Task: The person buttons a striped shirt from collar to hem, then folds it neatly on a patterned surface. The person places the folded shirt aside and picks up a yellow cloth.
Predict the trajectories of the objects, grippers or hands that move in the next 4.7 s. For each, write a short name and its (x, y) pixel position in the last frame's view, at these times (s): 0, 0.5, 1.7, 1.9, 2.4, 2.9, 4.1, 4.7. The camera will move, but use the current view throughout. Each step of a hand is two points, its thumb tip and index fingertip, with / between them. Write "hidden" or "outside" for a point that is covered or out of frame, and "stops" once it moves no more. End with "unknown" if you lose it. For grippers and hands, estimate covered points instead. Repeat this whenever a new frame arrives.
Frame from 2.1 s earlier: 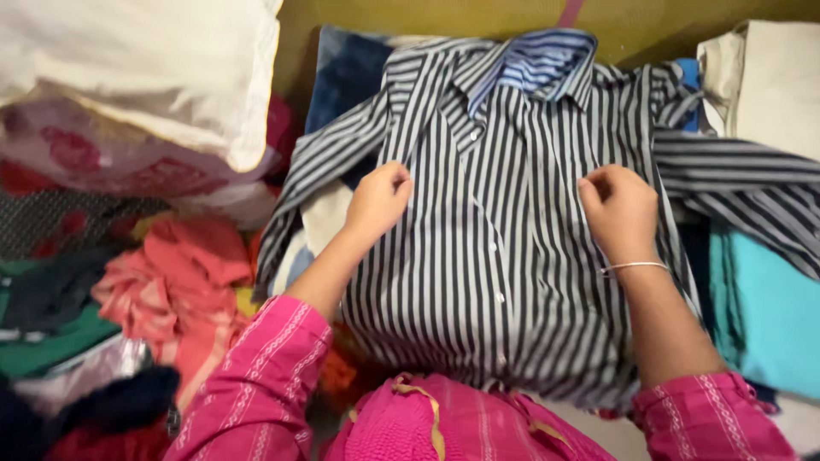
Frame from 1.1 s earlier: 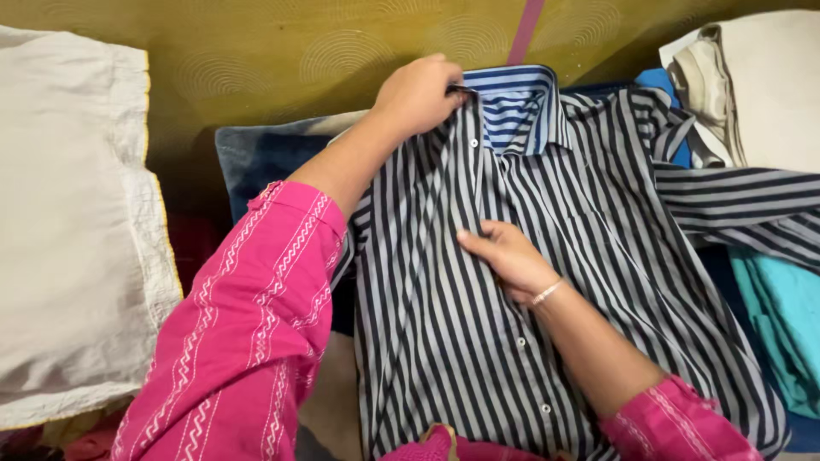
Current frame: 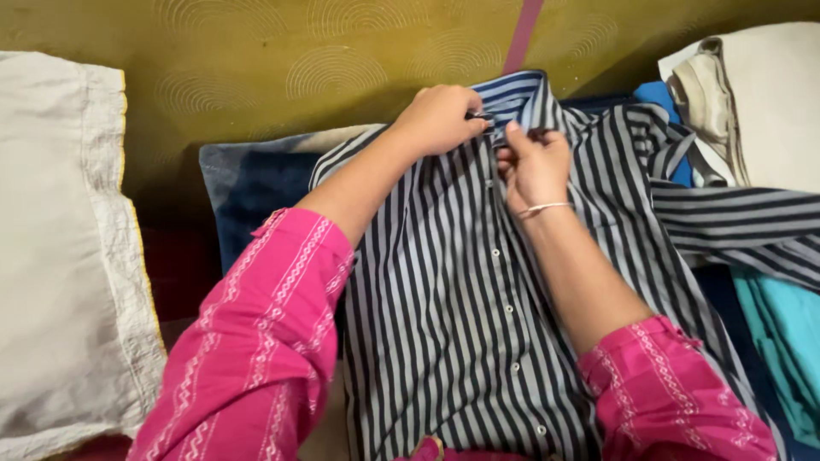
left hand: (485, 126)/(474, 118) (473, 135)/(470, 131) (474, 140)/(467, 138) (474, 143)/(470, 141) (472, 146)/(468, 146) (467, 151)/(466, 141) (479, 144)/(467, 135) (472, 140)/(461, 146)
right hand: (514, 126)/(522, 136) (489, 145)/(486, 144) (500, 150)/(490, 150) (484, 151)/(477, 146) (475, 150)/(471, 144) (473, 156)/(469, 154) (472, 145)/(482, 141) (472, 154)/(484, 156)

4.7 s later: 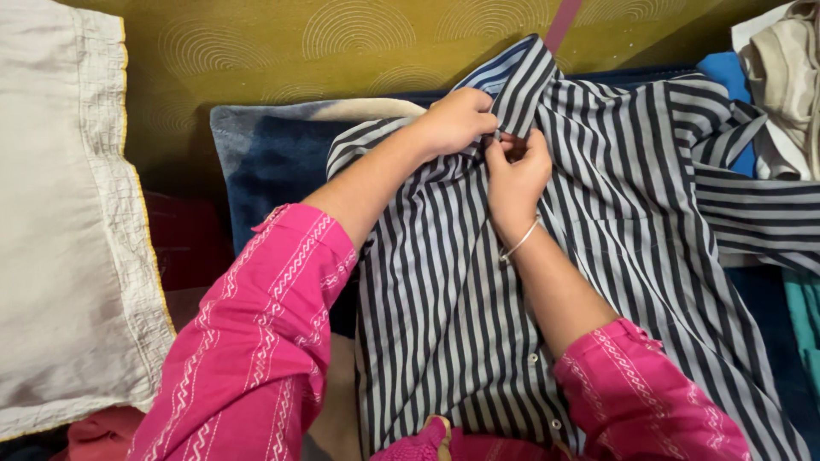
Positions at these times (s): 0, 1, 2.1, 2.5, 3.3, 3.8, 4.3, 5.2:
left hand: (493, 123)/(480, 129) (491, 129)/(475, 141) (482, 141)/(470, 133) (481, 140)/(472, 125) (487, 125)/(475, 136) (486, 129)/(476, 138) (484, 129)/(468, 134) (491, 125)/(470, 134)
right hand: (492, 139)/(505, 142) (483, 143)/(496, 145) (479, 149)/(488, 134) (484, 141)/(494, 144) (483, 144)/(498, 151) (492, 142)/(503, 145) (489, 139)/(523, 132) (496, 143)/(530, 136)

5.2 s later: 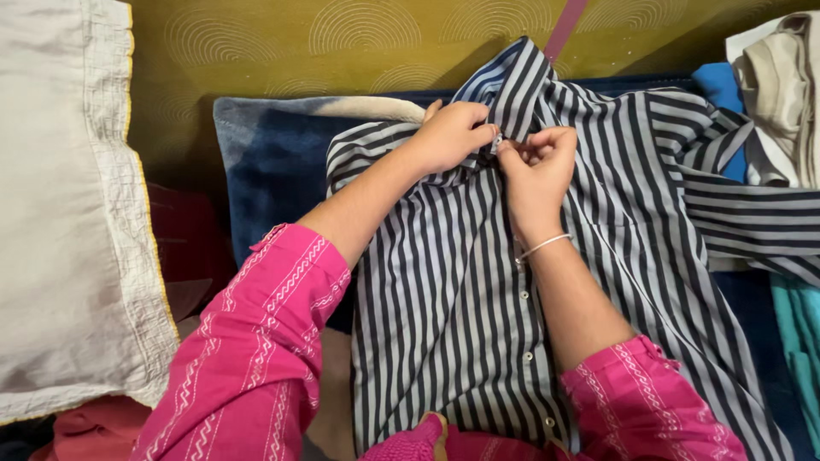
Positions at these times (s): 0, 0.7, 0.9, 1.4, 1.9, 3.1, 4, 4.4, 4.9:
black and grey striped shirt: (528, 292) (532, 292) (532, 292) (532, 293) (530, 293) (527, 294) (524, 306) (512, 284) (508, 287)
left hand: (498, 128)/(477, 136) (511, 150)/(507, 119) (509, 142)/(507, 120) (507, 138)/(508, 124) (501, 134)/(505, 120) (502, 151)/(502, 142) (428, 146)/(415, 124) (384, 69)/(371, 89) (405, 83)/(381, 88)
right hand: (503, 146)/(537, 140) (524, 133)/(541, 114) (525, 133)/(542, 115) (523, 137)/(530, 115) (516, 135)/(540, 110) (507, 148)/(535, 114) (545, 103)/(551, 55) (566, 61)/(592, 42) (532, 67)/(567, 47)

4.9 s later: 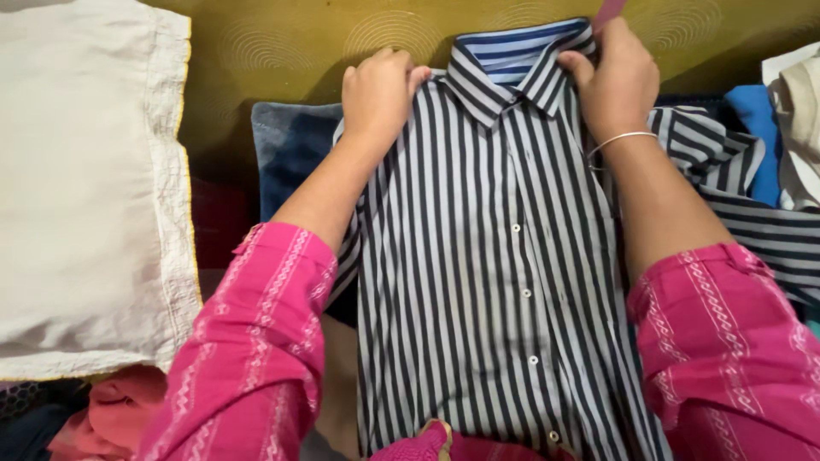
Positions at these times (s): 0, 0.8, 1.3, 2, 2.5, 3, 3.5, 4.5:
left hand: (430, 77)/(407, 81) (372, 76)/(346, 87) (430, 136)/(413, 121) (523, 258)/(505, 254) (506, 172)/(504, 172) stops
right hand: (558, 63)/(594, 43) (669, 69)/(685, 79) (580, 145)/(588, 123) (537, 191)/(541, 186) (513, 172)/(528, 167) (529, 174)/(532, 172) (527, 178)/(522, 173) (520, 185)/(523, 176)

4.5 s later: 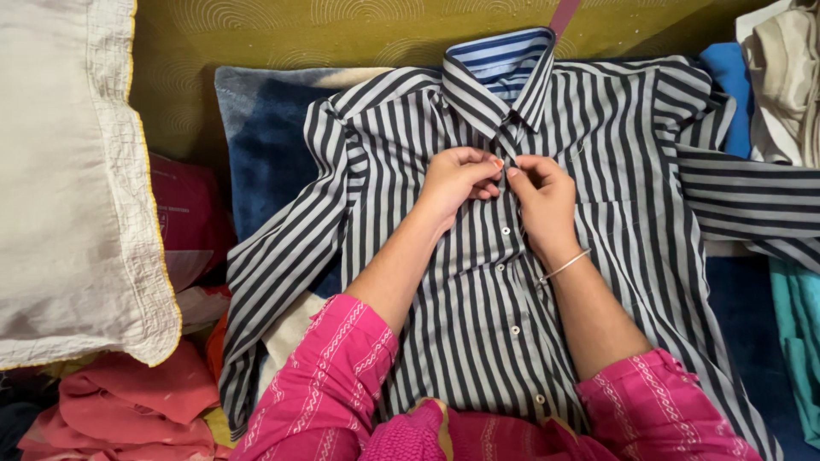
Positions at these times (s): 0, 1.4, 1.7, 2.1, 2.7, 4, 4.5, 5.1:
left hand: (495, 163)/(499, 164) (491, 159)/(494, 157) (488, 159)/(490, 156) (499, 160)/(500, 167) (497, 158)/(501, 160) (469, 190)/(464, 187) (496, 228)/(492, 227) (520, 226)/(519, 230)
right hand: (511, 172)/(514, 163) (493, 169)/(503, 168) (503, 170)/(505, 166) (505, 171)/(512, 171) (511, 157)/(511, 160) (548, 188)/(556, 180) (520, 230)/(531, 222) (539, 234)/(534, 223)

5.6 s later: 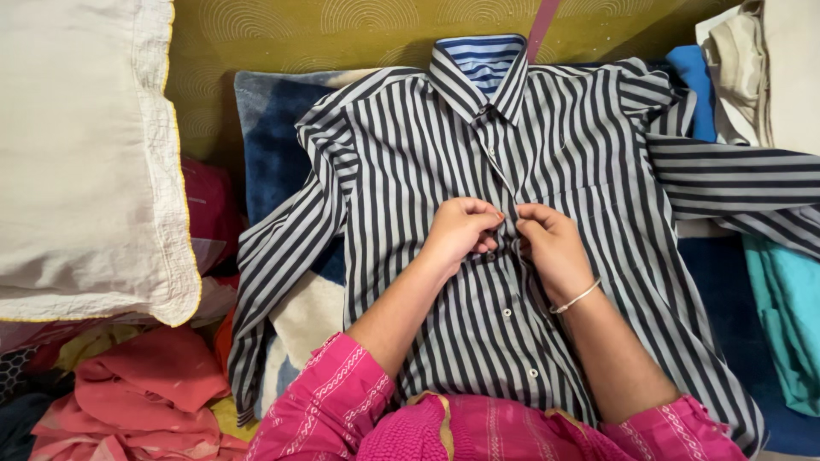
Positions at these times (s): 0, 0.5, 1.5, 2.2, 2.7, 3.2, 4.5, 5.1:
left hand: (497, 215)/(501, 218) (491, 217)/(496, 218) (491, 208)/(496, 218) (489, 210)/(469, 198) (398, 158)/(374, 137) (375, 137)/(363, 128) (499, 343)/(496, 334) (488, 262)/(491, 255)
right hand: (520, 221)/(511, 215) (510, 218)/(505, 216) (496, 222)/(503, 215) (504, 213)/(506, 213) (597, 145)/(625, 111) (632, 99)/(650, 81) (565, 322)/(573, 319) (500, 269)/(518, 258)

